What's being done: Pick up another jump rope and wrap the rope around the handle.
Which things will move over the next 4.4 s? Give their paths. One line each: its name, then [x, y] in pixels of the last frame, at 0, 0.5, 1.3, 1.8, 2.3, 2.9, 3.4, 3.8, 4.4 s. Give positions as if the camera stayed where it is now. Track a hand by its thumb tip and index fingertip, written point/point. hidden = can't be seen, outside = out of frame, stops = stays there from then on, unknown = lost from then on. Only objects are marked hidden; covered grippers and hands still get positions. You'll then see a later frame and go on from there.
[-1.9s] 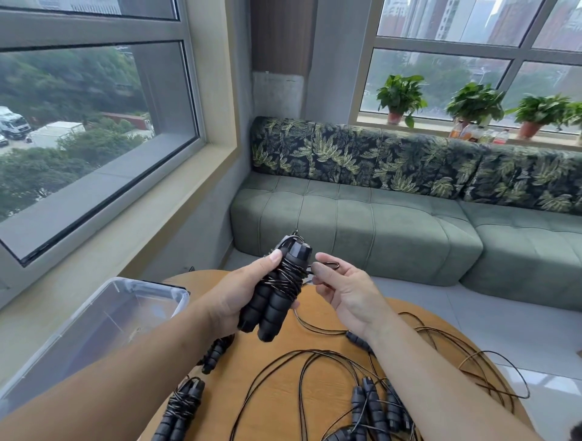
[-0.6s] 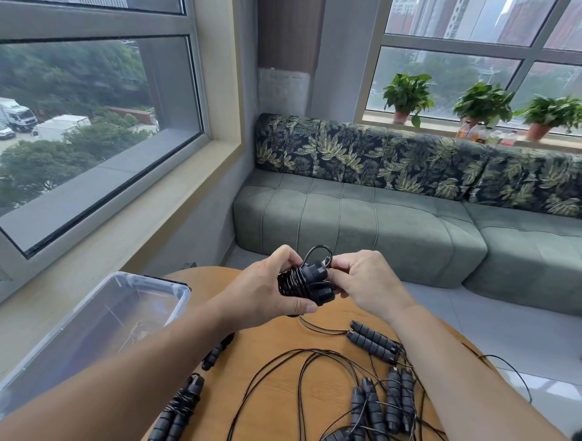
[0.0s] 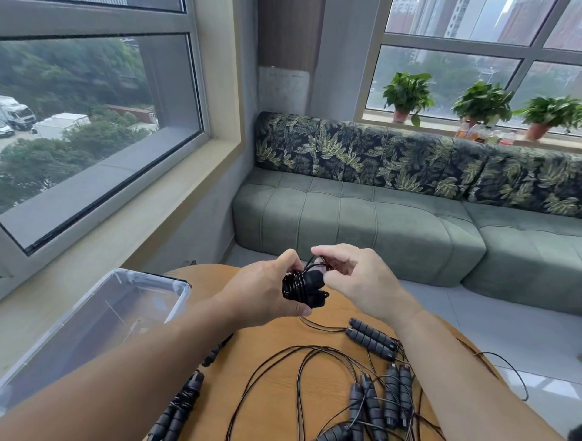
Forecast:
black jump rope with foam handles: [300, 286] [311, 282] [315, 280] [310, 276] [301, 263] [299, 277] [302, 284] [296, 288] [269, 313]
left hand: [313, 310]/[300, 273] [324, 298]/[306, 266] [324, 288]/[303, 270] [319, 288]/[298, 268] [312, 271]/[294, 250] [319, 286]/[302, 246] [327, 290]/[313, 242] [322, 267]/[307, 260] [263, 295]/[269, 299]
right hand: [324, 274]/[309, 252] [338, 258]/[346, 243] [333, 260]/[341, 252] [330, 274]/[335, 270] [310, 275]/[313, 273] [334, 280]/[338, 271] [342, 252]/[341, 255] [337, 260]/[318, 276] [288, 294]/[278, 300]

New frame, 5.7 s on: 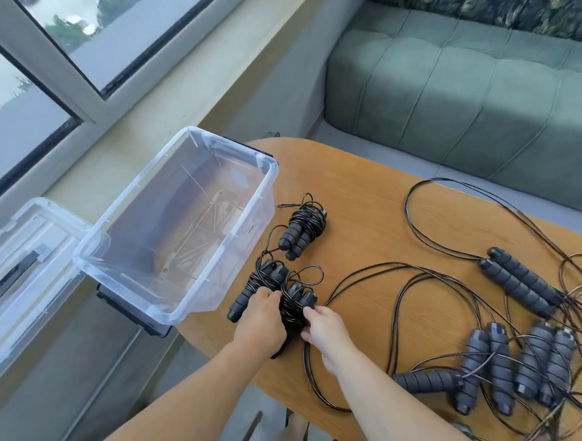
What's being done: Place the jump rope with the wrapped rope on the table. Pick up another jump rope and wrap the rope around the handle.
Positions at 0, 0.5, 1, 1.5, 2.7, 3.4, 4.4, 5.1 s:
left hand: [278, 317]/[283, 294] [279, 309]/[279, 284] [360, 323]/[362, 312] [512, 373]/[515, 379] outside outside outside/[581, 241] [454, 225]/[457, 179]
right hand: [306, 312]/[302, 308] [314, 307]/[318, 304] [394, 329]/[385, 324] outside outside outside outside/[555, 227] [482, 240]/[505, 271]

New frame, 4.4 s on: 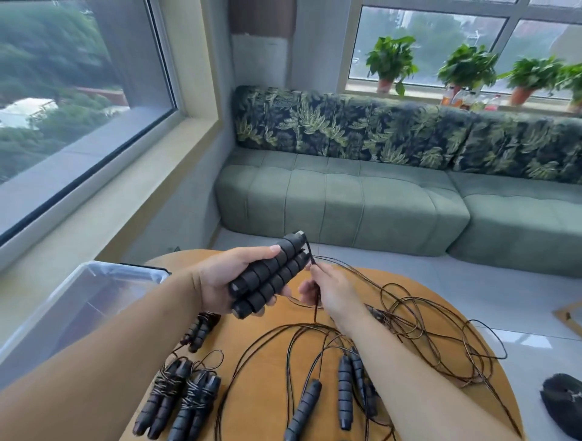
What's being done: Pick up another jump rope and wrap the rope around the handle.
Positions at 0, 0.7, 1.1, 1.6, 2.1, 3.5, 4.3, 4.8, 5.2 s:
black jump rope with foam handles: [269, 275] [250, 267] [277, 271] [263, 222] [255, 238] [262, 225] [255, 242] [272, 256] [269, 211]
left hand: [281, 250]/[293, 278] [252, 285]/[251, 262] [272, 293]/[275, 268] [274, 241]/[273, 201] [248, 252]/[246, 225] [270, 238]/[247, 210] [256, 259]/[249, 228] [283, 270]/[268, 241] [277, 219]/[257, 197]
right hand: [313, 265]/[299, 274] [256, 288]/[268, 300] [267, 254]/[269, 250] [267, 216]/[271, 217] [264, 268]/[270, 279] [263, 246]/[257, 250] [275, 243]/[279, 245] [264, 243]/[270, 230] [258, 207]/[255, 207]

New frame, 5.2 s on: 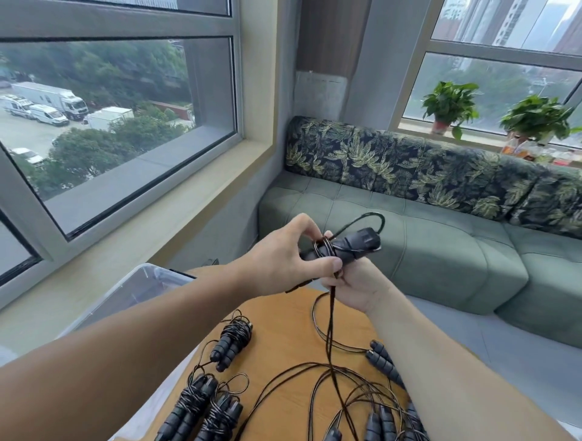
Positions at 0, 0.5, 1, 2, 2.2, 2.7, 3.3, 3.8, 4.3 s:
black jump rope with foam handles: [332, 254] [321, 255] [311, 282] [353, 256] [346, 246] [327, 279] [373, 310] [370, 260] [348, 270]
left hand: [340, 264]/[321, 237] [307, 284]/[324, 236] [308, 294]/[315, 268] [345, 288]/[339, 222] [355, 261]/[334, 216] [322, 268]/[333, 262] [363, 285]/[330, 299] [380, 270]/[373, 231] [355, 285]/[342, 253]
right hand: [318, 246]/[318, 246] [306, 286]/[304, 295] [325, 287]/[329, 296] [327, 247]/[322, 255] [330, 266]/[325, 271] [328, 288]/[342, 304] [352, 280]/[371, 269] [363, 262]/[357, 269] [337, 296]/[343, 316]

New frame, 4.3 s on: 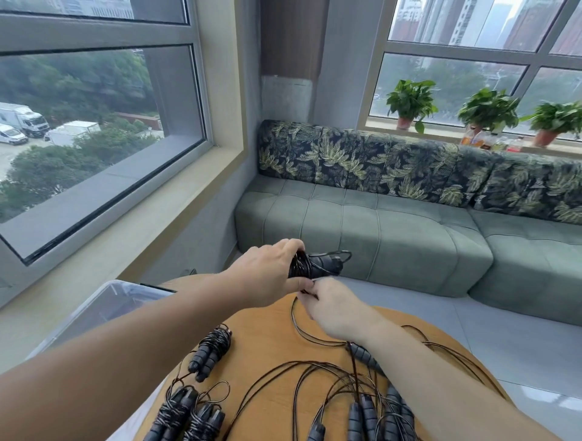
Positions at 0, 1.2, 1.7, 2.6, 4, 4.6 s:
black jump rope with foam handles: [309, 266] [322, 290] [298, 278] [311, 339] [285, 294] [289, 288]
left hand: [316, 279]/[304, 249] [332, 315]/[321, 267] [310, 296]/[294, 271] [313, 353]/[313, 332] [293, 266]/[297, 291] [297, 258]/[308, 285]
right hand: [301, 292]/[306, 310] [311, 281]/[307, 286] [302, 303]/[297, 314] [322, 321]/[313, 318] [334, 274]/[330, 261] [331, 262]/[328, 259]

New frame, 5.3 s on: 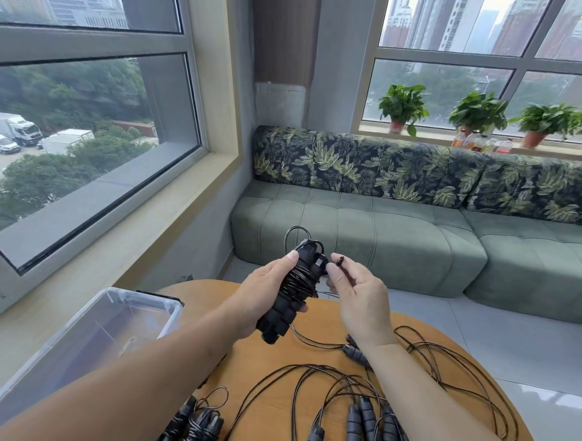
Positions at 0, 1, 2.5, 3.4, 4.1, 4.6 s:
black jump rope with foam handles: [293, 289] [298, 292] [297, 306] [301, 300] [287, 287] [286, 287]
left hand: [296, 251]/[306, 273] [306, 258]/[311, 288] [312, 274]/[311, 289] [307, 272]/[300, 290] [295, 253]/[278, 266] [290, 248]/[297, 273]
right hand: [332, 265]/[332, 254] [334, 252]/[341, 241] [321, 276]/[320, 266] [324, 276]/[321, 276] [316, 290]/[315, 290] [319, 295]/[320, 299]

